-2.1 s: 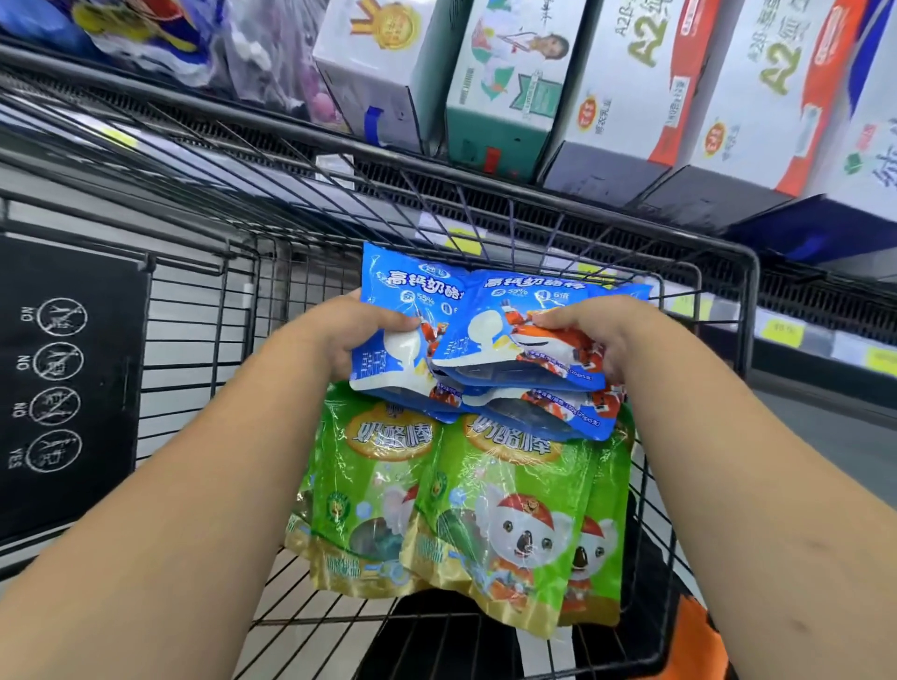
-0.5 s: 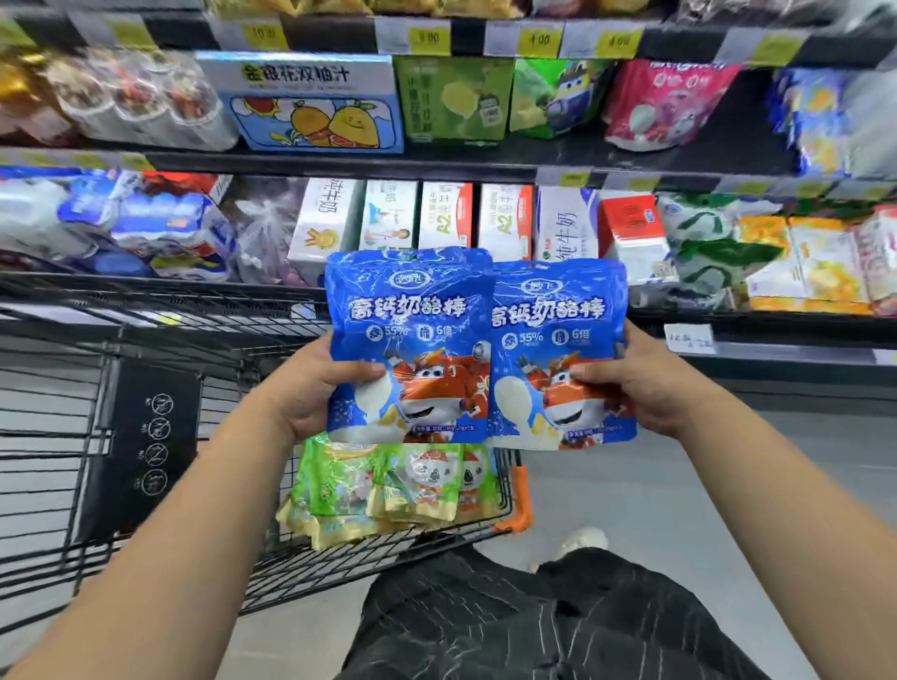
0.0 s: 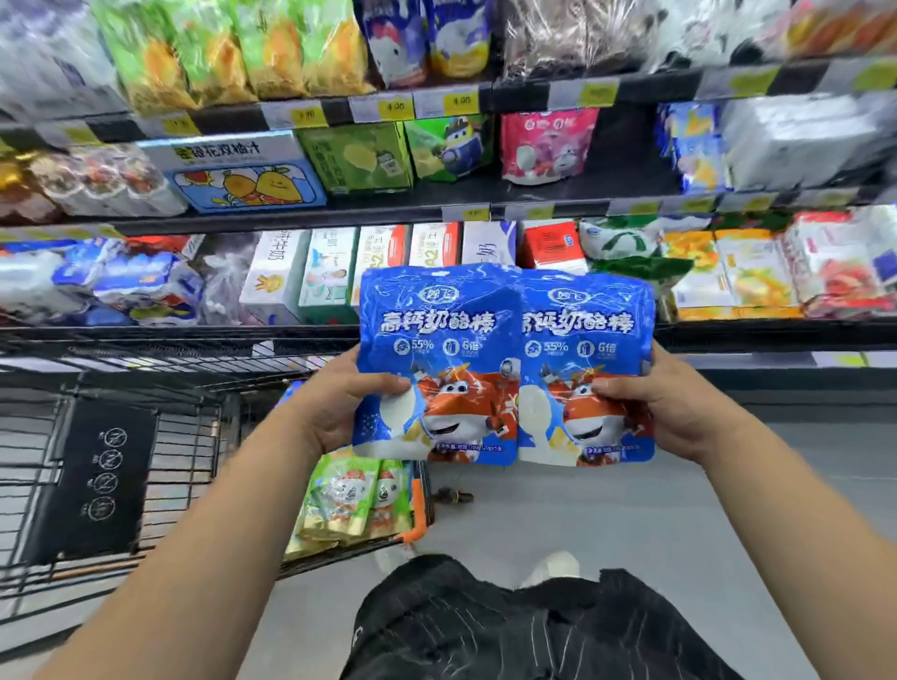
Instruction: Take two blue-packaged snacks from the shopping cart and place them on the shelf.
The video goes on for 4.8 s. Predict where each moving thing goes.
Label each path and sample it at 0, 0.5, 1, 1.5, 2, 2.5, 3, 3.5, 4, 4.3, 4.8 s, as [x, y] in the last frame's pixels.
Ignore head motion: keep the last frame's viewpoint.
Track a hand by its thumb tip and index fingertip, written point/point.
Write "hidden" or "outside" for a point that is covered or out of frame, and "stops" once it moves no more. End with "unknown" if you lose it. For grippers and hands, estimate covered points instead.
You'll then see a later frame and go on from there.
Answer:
blue cheese stick pouch: [584, 367] [774, 397] [780, 310] [741, 207] [717, 191] [675, 215] [650, 223] [651, 173] [655, 137] [656, 136] [650, 123]
blue cheese stick pouch: [439, 365] [581, 362] [619, 285] [603, 213] [599, 215] [574, 240] [561, 240] [556, 195] [545, 203] [549, 204] [558, 203]
left hand: [410, 398]/[415, 355] [559, 359]/[555, 337] [610, 274]/[590, 271] [580, 208]/[580, 199] [589, 214]/[572, 216] [561, 250]/[555, 244] [553, 245]/[542, 240] [543, 206]/[546, 194] [527, 212]/[545, 198] [534, 212]/[547, 197] [541, 212]/[552, 197]
right hand: [590, 390]/[584, 344] [751, 381]/[729, 364] [756, 327]/[754, 302] [732, 240]/[727, 221] [715, 224]/[697, 207] [683, 233]/[664, 229] [660, 247]/[653, 228] [659, 195]/[658, 168] [661, 152]/[667, 122] [648, 176]/[649, 150] [639, 159]/[652, 135]

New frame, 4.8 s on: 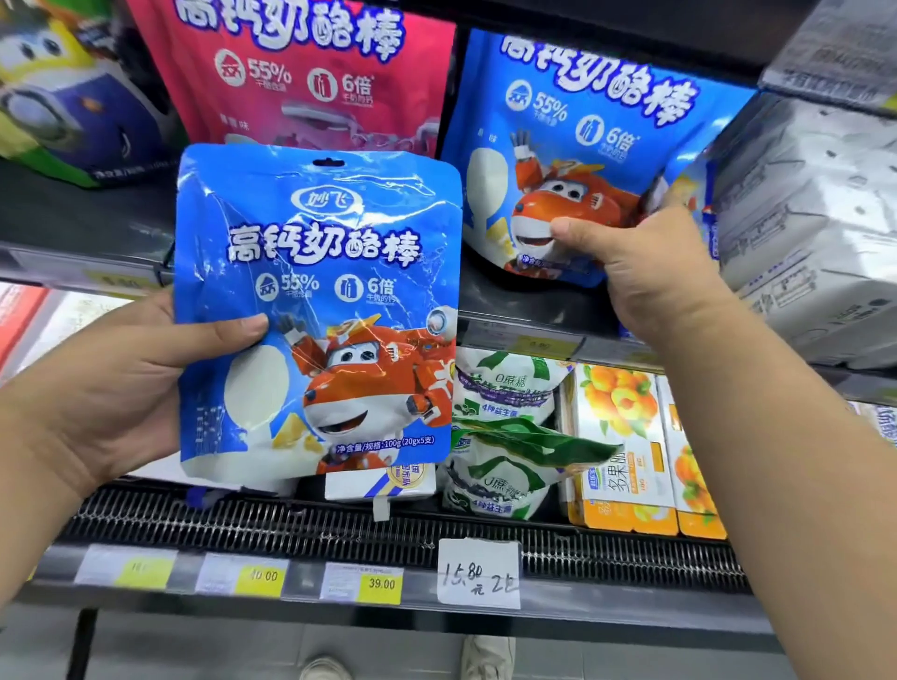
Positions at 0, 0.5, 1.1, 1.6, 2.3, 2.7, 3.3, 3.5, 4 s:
blue cheese stick pouch: [582, 151] [568, 139] [556, 115] [550, 109] [552, 110] hidden hidden hidden hidden
blue cheese stick pouch: [318, 311] [352, 310] [382, 310] [376, 300] [471, 285] [532, 238] [572, 190] [577, 195] [593, 190]
left hand: [261, 332]/[298, 294] [303, 334]/[332, 288] [335, 336]/[365, 294] [336, 331]/[355, 288] [436, 321]/[443, 268] [494, 262]/[497, 214] [512, 195]/[498, 160] [508, 229]/[479, 195] [534, 257]/[480, 237]
right hand: [549, 233]/[584, 184] [545, 226]/[601, 169] [542, 184]/[583, 150] [542, 170]/[586, 132] [572, 265]/[566, 242] [573, 278]/[591, 225] [614, 203]/[642, 165] [593, 252]/[643, 223] [584, 265]/[651, 269]

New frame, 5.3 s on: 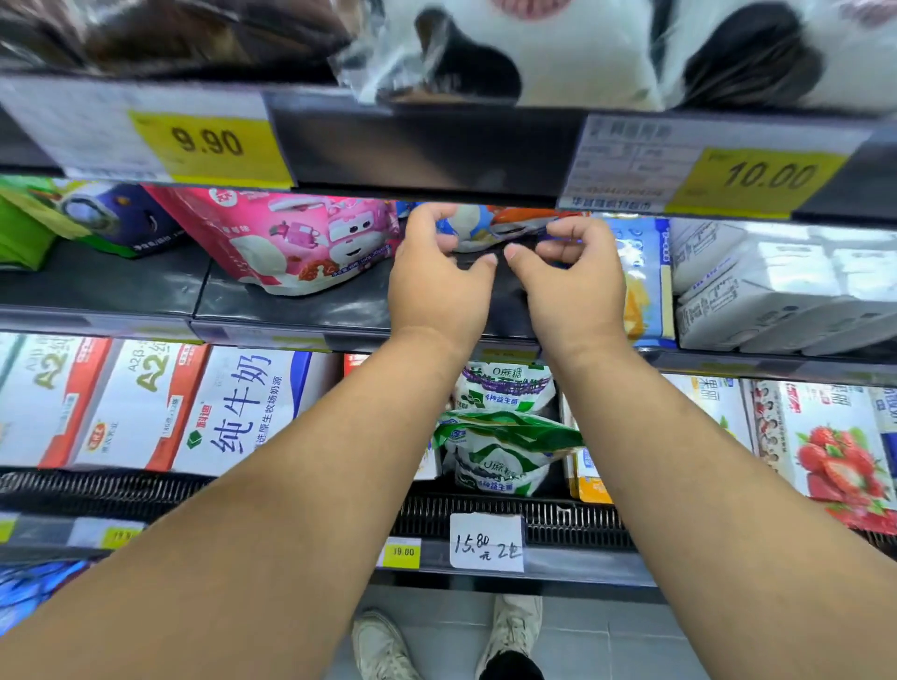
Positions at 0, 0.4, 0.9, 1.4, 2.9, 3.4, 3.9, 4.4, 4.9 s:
left hand: [493, 255]/[460, 217] [423, 330]/[382, 248] unknown
right hand: [508, 247]/[548, 233] [516, 309]/[554, 256] outside/[136, 394] unknown

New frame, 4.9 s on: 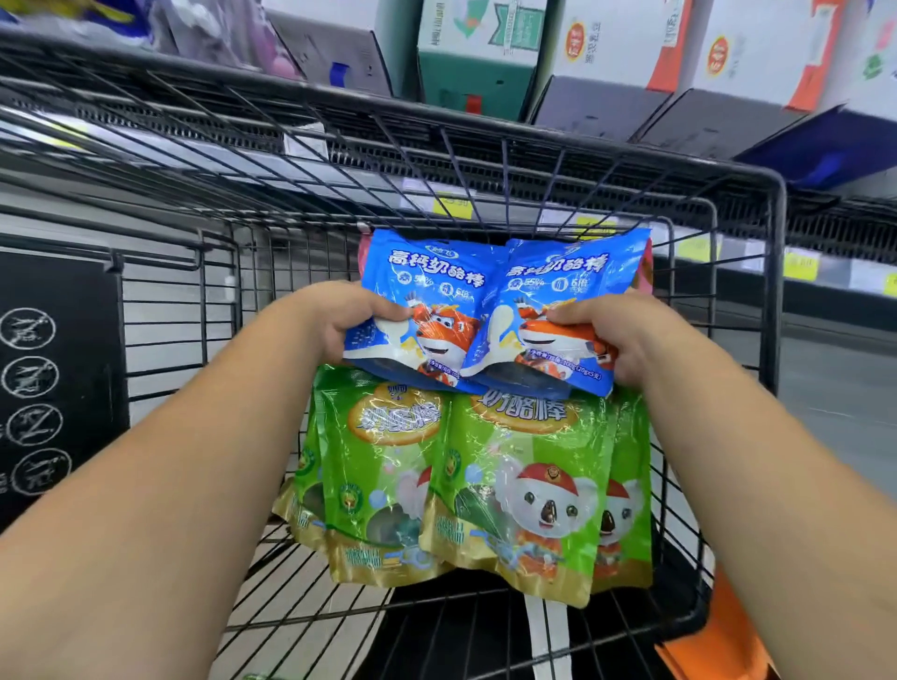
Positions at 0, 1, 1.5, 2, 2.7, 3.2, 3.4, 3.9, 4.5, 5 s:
blue cheese stick pouch: [558, 314] [603, 354] hidden hidden hidden hidden hidden hidden outside outside
blue cheese stick pouch: [423, 308] [341, 330] [281, 341] hidden hidden hidden hidden outside outside outside
left hand: [411, 323]/[410, 314] [316, 414]/[320, 348] unknown
right hand: [538, 321]/[562, 304] [617, 399]/[604, 343] unknown

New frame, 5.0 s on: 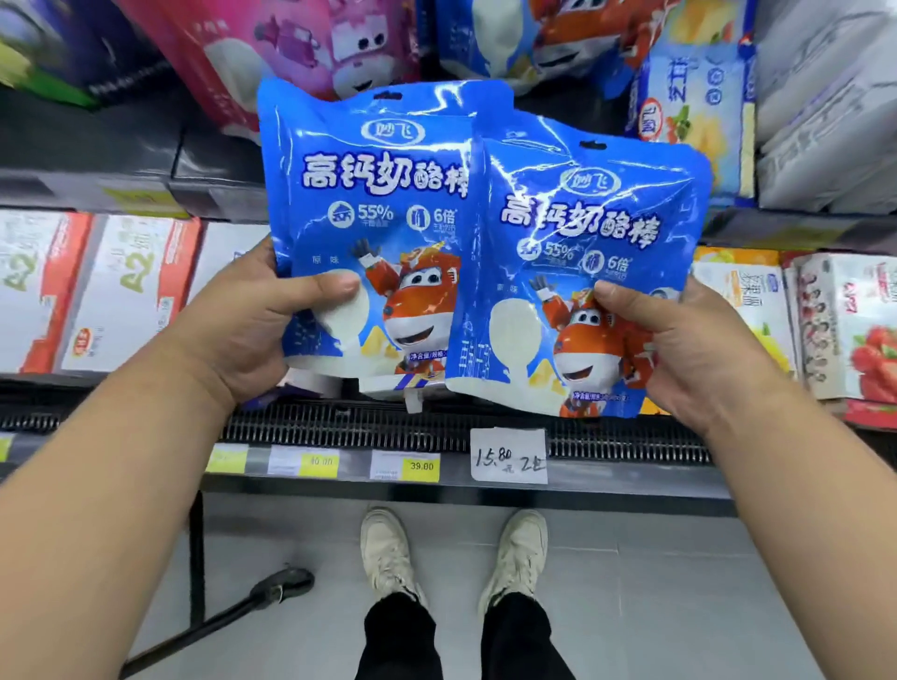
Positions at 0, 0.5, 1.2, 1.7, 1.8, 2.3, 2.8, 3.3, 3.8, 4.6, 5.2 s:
blue cheese stick pouch: [582, 273] [557, 225] [532, 74] [565, 24] [562, 25] [565, 17] [571, 8] outside outside outside hidden
blue cheese stick pouch: [378, 236] [338, 230] [318, 249] [316, 260] [318, 260] [318, 264] [324, 261] [339, 262] [349, 254] [460, 194] [532, 81]
left hand: [366, 292]/[358, 238] [320, 257]/[331, 230] [293, 272]/[307, 250] [286, 280]/[302, 260] [288, 286]/[304, 262] [282, 287]/[304, 262] [290, 290]/[317, 268] [315, 291]/[331, 269] [307, 292]/[344, 263] [413, 220]/[433, 196] [484, 131]/[469, 72]
right hand: [595, 294]/[591, 258] [580, 253]/[582, 210] [557, 95]/[571, 50] [590, 16]/outside [586, 19]/outside [576, 65]/outside [561, 122]/[614, 65] [559, 58]/[610, 18] [570, 62]/[628, 3] [514, 209]/[525, 194] [559, 146]/[591, 89]

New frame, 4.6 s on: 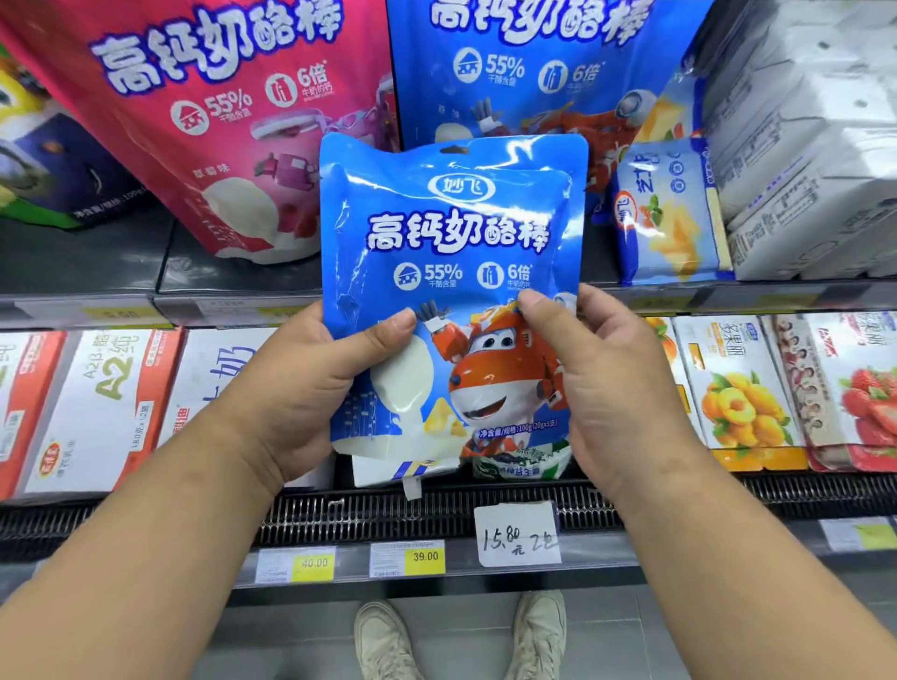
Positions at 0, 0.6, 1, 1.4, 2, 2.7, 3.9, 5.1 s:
blue cheese stick pouch: [453, 297] [516, 192] [533, 142] [542, 148] [537, 133] [546, 117] stops
left hand: [409, 329]/[425, 299] [474, 243]/[452, 186] [479, 176]/[435, 113] [494, 251]/[403, 193] [498, 207]/[435, 173] [501, 149]/[416, 83] [507, 153]/[411, 76] [281, 203]/[229, 194]
right hand: [508, 308]/[516, 291] [547, 251]/[568, 192] [563, 182]/[604, 112] [556, 226]/[676, 175] [526, 201]/[597, 184] [553, 117]/[642, 116] [540, 107]/[615, 114] [325, 172]/[407, 114]

